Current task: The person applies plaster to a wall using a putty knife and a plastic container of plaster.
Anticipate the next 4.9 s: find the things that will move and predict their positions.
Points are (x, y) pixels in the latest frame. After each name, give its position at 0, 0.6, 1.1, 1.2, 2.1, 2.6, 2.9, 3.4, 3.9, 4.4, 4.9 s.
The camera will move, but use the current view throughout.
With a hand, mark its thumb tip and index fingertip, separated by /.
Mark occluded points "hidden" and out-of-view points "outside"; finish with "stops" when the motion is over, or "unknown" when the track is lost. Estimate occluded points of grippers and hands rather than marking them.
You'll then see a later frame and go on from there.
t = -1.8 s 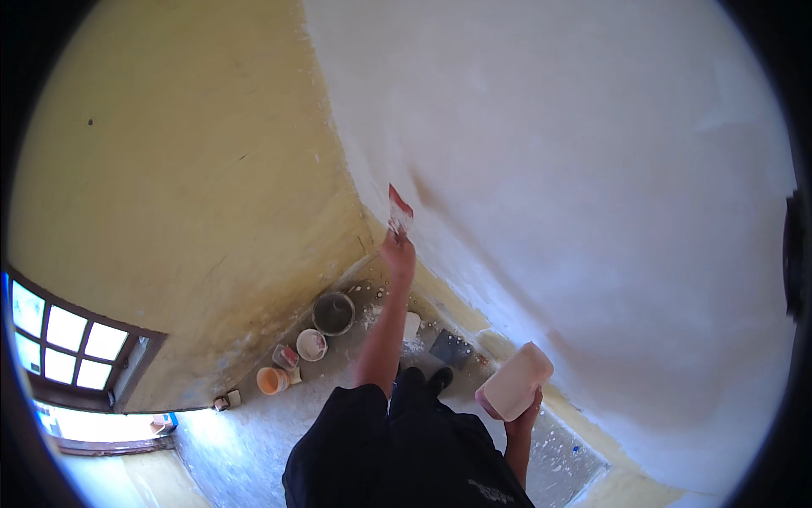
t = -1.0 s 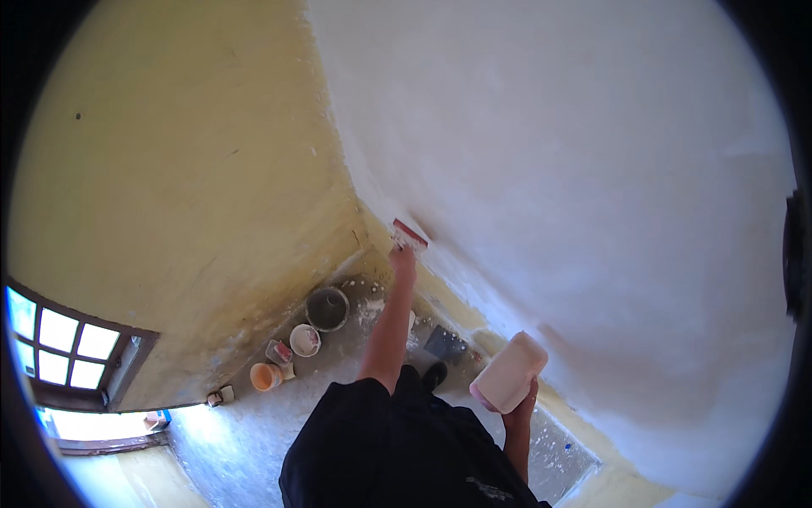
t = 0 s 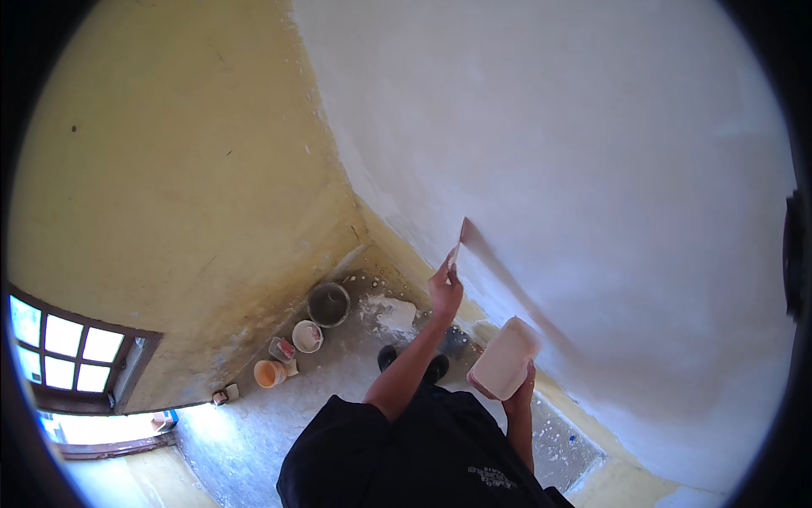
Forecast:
red putty knife: (458, 244) (480, 266) (419, 222) (423, 220) (418, 236) (437, 263) (435, 229) (445, 241) (491, 293) (447, 235) (418, 203)
plastic plaster container: (504, 359) (516, 368) (515, 365) (516, 365) (517, 361) (522, 359) (520, 359) (515, 351) (524, 363) stops
left hand: (451, 266)/(450, 249) (478, 290)/(476, 271) (418, 234)/(418, 231) (423, 233)/(423, 229) (431, 250)/(430, 242) (433, 274)/(433, 272) (434, 239)/(438, 236) (438, 254)/(441, 249) (484, 308)/(484, 303) (446, 241)/(449, 235) (444, 227)/(441, 220)
right hand: (533, 359)/(517, 348) (543, 369)/(528, 357) (541, 369)/(526, 356) (543, 368)/(528, 355) (547, 366)/(532, 352) (548, 364)/(534, 351) (546, 365)/(532, 352) (539, 358)/(524, 347) (547, 371)/(535, 356) (540, 375)/(529, 361) (545, 371)/(533, 355)

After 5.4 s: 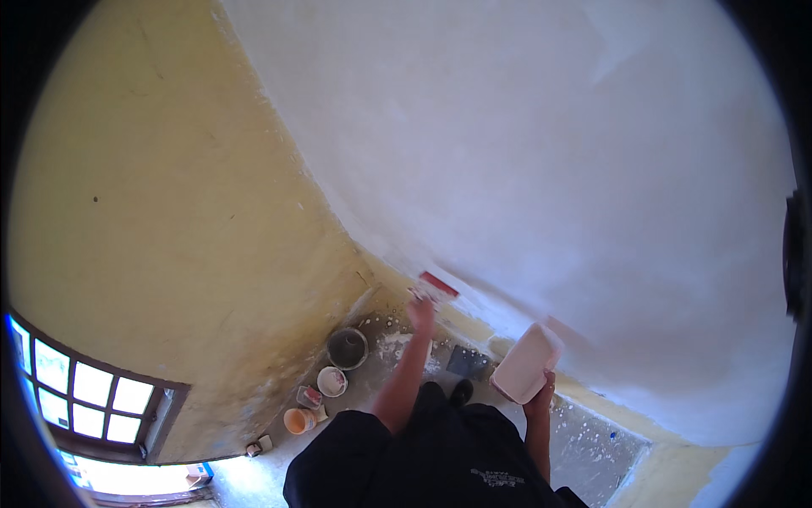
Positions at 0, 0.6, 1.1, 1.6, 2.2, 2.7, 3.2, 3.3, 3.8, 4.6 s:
red putty knife: (434, 288) (437, 244) (419, 213) (478, 328) (486, 337) (499, 337) (470, 336) (471, 334) (419, 261) (420, 242)
plastic plaster container: (527, 363) (536, 369) (526, 360) (505, 350) (482, 347) (481, 345) (490, 347) (493, 345) (489, 339) (508, 353)
left hand: (427, 300)/(427, 299) (434, 241)/(435, 237) (441, 243)/(432, 226) (464, 322)/(462, 321) (477, 352)/(478, 345) (491, 348)/(493, 340) (459, 334)/(461, 336) (456, 334)/(461, 333) (413, 272)/(416, 267) (418, 247)/(419, 244)
right hand: (546, 373)/(537, 361) (557, 376)/(544, 363) (550, 362)/(536, 351) (527, 352)/(522, 341) (500, 353)/(498, 341) (500, 349)/(500, 338) (510, 348)/(507, 337) (513, 346)/(508, 337) (516, 345)/(507, 335) (531, 359)/(522, 347)

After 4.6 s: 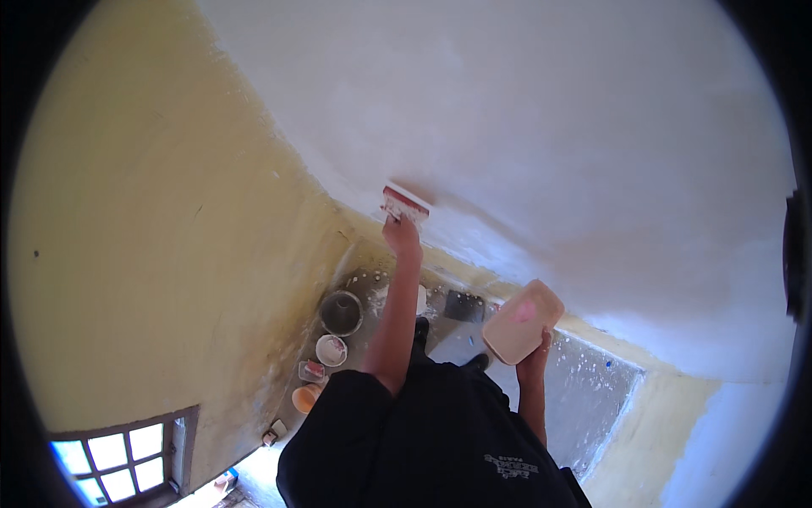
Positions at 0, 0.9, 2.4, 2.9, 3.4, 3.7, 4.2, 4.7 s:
red putty knife: (405, 206) (476, 209) (508, 218) (499, 226) (418, 198) (508, 206) (463, 186) (444, 242)
plastic plaster container: (523, 323) (548, 340) (544, 355) (554, 365) (552, 358) (548, 363) (564, 365) (560, 369)
left hand: (403, 212)/(403, 208) (467, 236)/(464, 222) (499, 246)/(495, 231) (502, 255)/(493, 233) (420, 213)/(425, 212) (522, 240)/(512, 216) (487, 221)/(471, 201) (454, 259)/(452, 251)
right hand: (549, 328)/(535, 313) (573, 348)/(561, 332) (568, 363)/(557, 346) (573, 373)/(564, 356) (573, 365)/(562, 346) (571, 370)/(560, 350) (582, 371)/(570, 353) (584, 377)/(572, 358)

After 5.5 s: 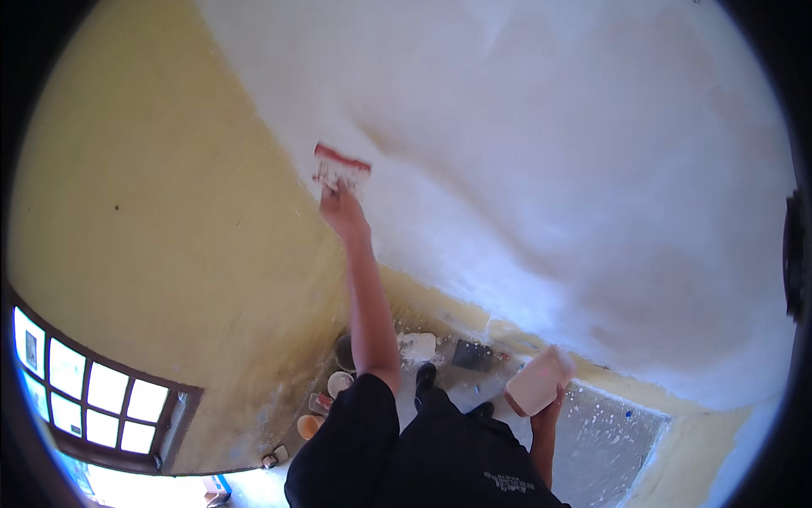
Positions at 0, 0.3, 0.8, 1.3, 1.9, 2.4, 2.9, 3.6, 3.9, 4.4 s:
red putty knife: (340, 169) (467, 233) (384, 210) (491, 231) (471, 266) (417, 187) (486, 263) (476, 328) (444, 328) (400, 309)
plastic plaster container: (539, 381) (542, 388) (537, 385) (533, 380) (536, 394) (542, 392) (531, 377) (474, 334) (450, 336) (437, 328)
left hand: (347, 183)/(347, 175) (476, 255)/(469, 235) (392, 222)/(393, 216) (477, 264)/(476, 242) (465, 291)/(464, 275) (428, 197)/(430, 196) (472, 274)/(477, 264) (476, 353)/(477, 344) (434, 335)/(436, 330) (388, 310)/(395, 305)
right hand: (563, 384)/(552, 371) (565, 391)/(555, 378) (561, 389)/(551, 375) (558, 383)/(548, 371) (556, 398)/(548, 384) (563, 396)/(553, 381) (554, 382)/(545, 368) (495, 344)/(494, 334) (467, 338)/(464, 329) (457, 327)/(450, 320)

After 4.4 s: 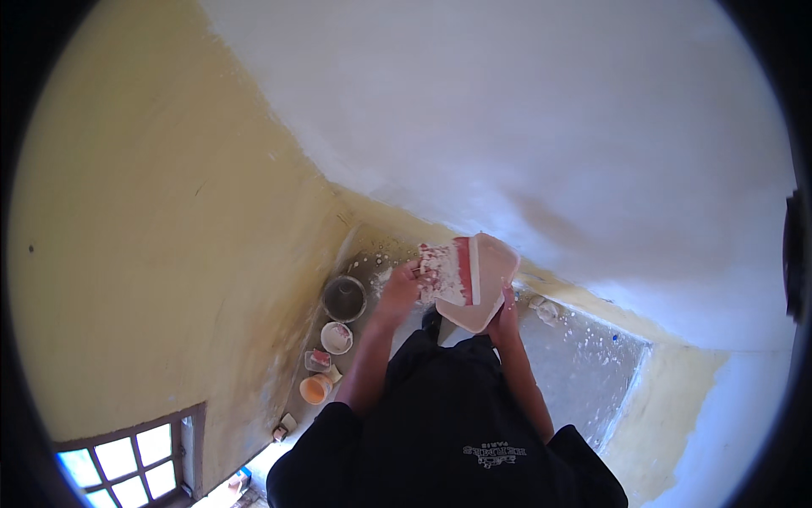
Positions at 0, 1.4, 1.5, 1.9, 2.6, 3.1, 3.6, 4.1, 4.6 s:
red putty knife: (448, 272) (430, 215) (443, 213) (447, 175) (375, 83) (543, 227) (463, 185) (504, 62) (525, 148)
plastic plaster container: (482, 284) (542, 327) (546, 330) (573, 326) (579, 315) (594, 324) (585, 323) (580, 314) (580, 317)
left hand: (433, 275)/(439, 267) (426, 220)/(427, 212) (435, 214)/(435, 204) (437, 171)/(438, 167) (393, 102)/(383, 91) (535, 253)/(534, 234) (456, 182)/(455, 181) (509, 61)/(512, 62) (529, 177)/(527, 155)
right hand: (508, 283)/(494, 273) (563, 336)/(554, 322) (567, 337)/(558, 322) (595, 334)/(583, 319) (602, 320)/(589, 306) (614, 331)/(602, 317) (606, 328)/(593, 314) (602, 319)/(589, 305) (600, 321)/(587, 308)

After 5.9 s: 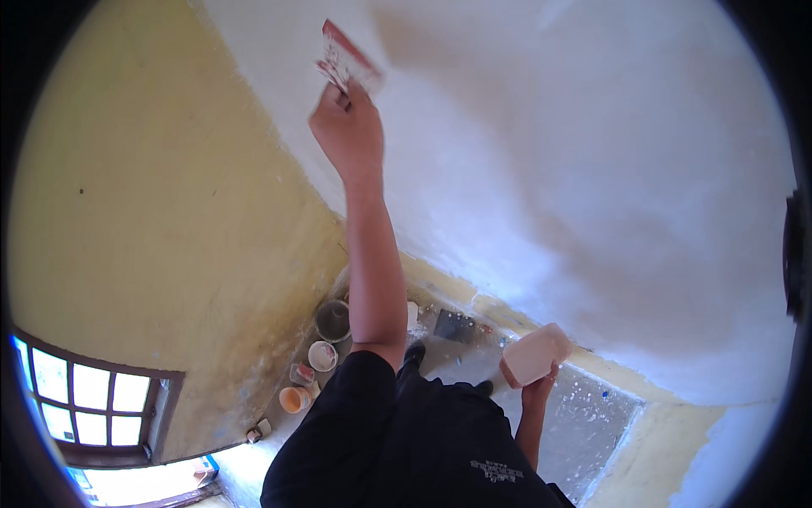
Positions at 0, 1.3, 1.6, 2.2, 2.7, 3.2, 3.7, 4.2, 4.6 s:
red putty knife: (349, 61) (434, 115) (486, 182) (482, 215) (411, 254) (485, 168) (502, 306) (501, 322) (472, 314)
plastic plaster container: (534, 356) (534, 352) (539, 347) (540, 360) (531, 350) (525, 350) (509, 331) (494, 323) (498, 331)
left hand: (364, 88)/(371, 84) (462, 142)/(462, 131) (474, 202)/(478, 189) (490, 240)/(486, 219) (410, 262)/(412, 264) (497, 206)/(491, 189) (492, 322)/(487, 321) (495, 333)/(489, 332) (458, 305)/(464, 307)
right hand: (556, 361)/(546, 348) (555, 358)/(545, 344) (558, 353)/(549, 340) (559, 366)/(549, 352) (550, 355)/(541, 343) (541, 355)/(534, 343) (526, 336)/(519, 325) (513, 331)/(507, 323) (522, 333)/(511, 322)

